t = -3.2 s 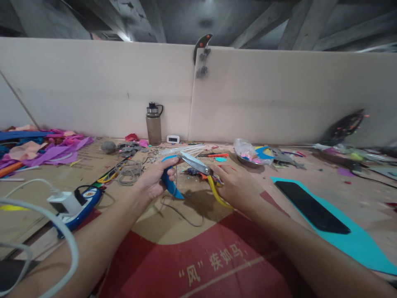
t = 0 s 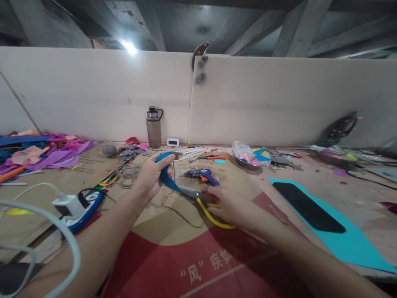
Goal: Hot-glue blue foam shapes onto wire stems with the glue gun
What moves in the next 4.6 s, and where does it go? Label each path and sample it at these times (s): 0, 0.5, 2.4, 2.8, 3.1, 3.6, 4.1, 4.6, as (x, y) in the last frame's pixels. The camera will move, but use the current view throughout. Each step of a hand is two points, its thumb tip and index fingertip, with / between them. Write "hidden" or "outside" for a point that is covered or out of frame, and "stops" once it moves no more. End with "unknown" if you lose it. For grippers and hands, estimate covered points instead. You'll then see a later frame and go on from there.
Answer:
scissors with yellow and red handles: (202, 200) (204, 206) (213, 201) (235, 189) (251, 203) stops
left hand: (176, 156)/(176, 156) (184, 162)/(182, 166) (172, 157)/(172, 156) (174, 160)/(171, 156) (180, 163)/(178, 157) (184, 167)/(183, 163) (182, 162)/(178, 164) (174, 158)/(171, 160)
right hand: (210, 204)/(205, 198) (192, 163)/(189, 165) (224, 206)/(216, 194) (240, 186)/(240, 184) (195, 166)/(191, 154) (191, 162)/(191, 166) (189, 169)/(185, 170) (200, 163)/(198, 168)

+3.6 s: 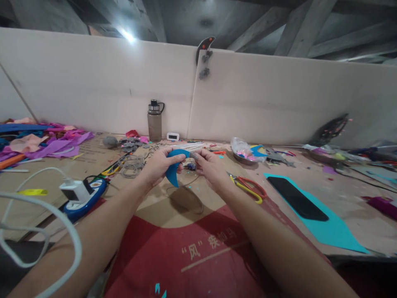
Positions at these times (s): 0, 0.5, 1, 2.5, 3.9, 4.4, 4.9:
blue hot glue gun: (191, 166) (191, 166) (191, 166) (199, 153) (199, 152) (201, 150) (202, 160)
left hand: (186, 157)/(185, 154) (184, 153)/(180, 155) (176, 149)/(173, 151) (173, 151)/(170, 153) (174, 153)/(170, 154) (175, 153)/(172, 155) (180, 154)/(177, 156)
right hand: (192, 153)/(192, 157) (190, 160)/(186, 161) (200, 155)/(198, 160) (199, 163)/(198, 153) (200, 163)/(199, 152) (201, 162)/(200, 152) (203, 165)/(209, 166)

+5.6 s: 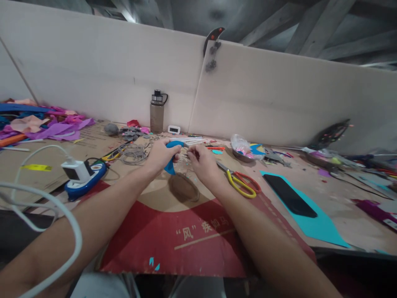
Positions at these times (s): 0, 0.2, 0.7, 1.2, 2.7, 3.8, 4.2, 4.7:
blue foam crescent with attached twine: (170, 160) (173, 157) (178, 158) (179, 157) (191, 137) (192, 134) (184, 138) (179, 135)
left hand: (183, 147)/(180, 146) (185, 151)/(183, 151) (191, 154)/(187, 157) (191, 156)/(190, 158) (187, 147)/(181, 152) (187, 148)/(186, 146) (192, 151)/(190, 150) (190, 150)/(186, 147)
right hand: (190, 153)/(189, 155) (192, 149)/(188, 151) (195, 147)/(195, 151) (196, 151)/(199, 155) (202, 149)/(202, 151) (203, 148)/(201, 150) (197, 152)/(194, 154) (197, 151)/(195, 149)

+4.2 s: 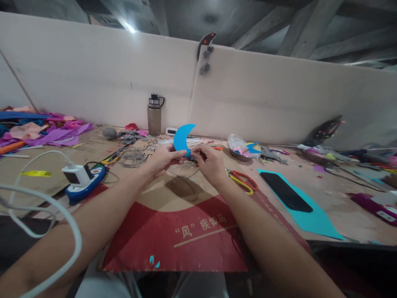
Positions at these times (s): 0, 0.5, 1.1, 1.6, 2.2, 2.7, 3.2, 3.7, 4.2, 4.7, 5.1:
blue foam crescent with attached twine: (181, 140) (176, 137) (156, 125) (147, 123) (153, 127) stops
blue hot glue gun: (194, 159) (194, 159) (194, 159) (205, 147) (191, 142) stops
left hand: (189, 152)/(186, 151) (187, 151)/(183, 148) (171, 138)/(166, 138) (161, 135)/(157, 136) (166, 139)/(163, 140) stops
right hand: (193, 153)/(191, 155) (193, 152)/(192, 150) (206, 155)/(209, 161) (203, 158)/(203, 155) (191, 156)/(189, 150) stops

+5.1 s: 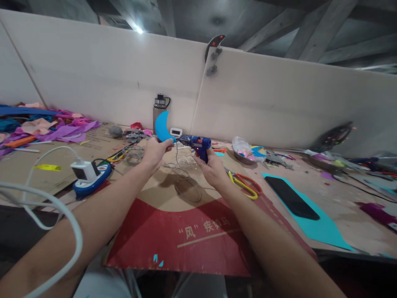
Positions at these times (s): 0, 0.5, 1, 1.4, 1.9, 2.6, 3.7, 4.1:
blue foam crescent with attached twine: (161, 127) (160, 128) (154, 125) (163, 129) (171, 132) (178, 137) (187, 144) (179, 160)
blue hot glue gun: (200, 144) (201, 143) (203, 143) (209, 158) hidden hidden hidden hidden
left hand: (175, 139)/(170, 140) (174, 138)/(169, 139) (169, 135)/(163, 136) (176, 139)/(171, 140) (182, 145)/(179, 146) (186, 151)/(184, 150) (194, 160)/(192, 156) (191, 153)/(192, 149)
right hand: (196, 157)/(195, 150) (196, 156)/(196, 149) (198, 155)/(200, 149) (209, 161)/(213, 162) (186, 158)/(188, 155) (193, 151)/(191, 152) (198, 156)/(203, 158) (199, 153)/(202, 155)

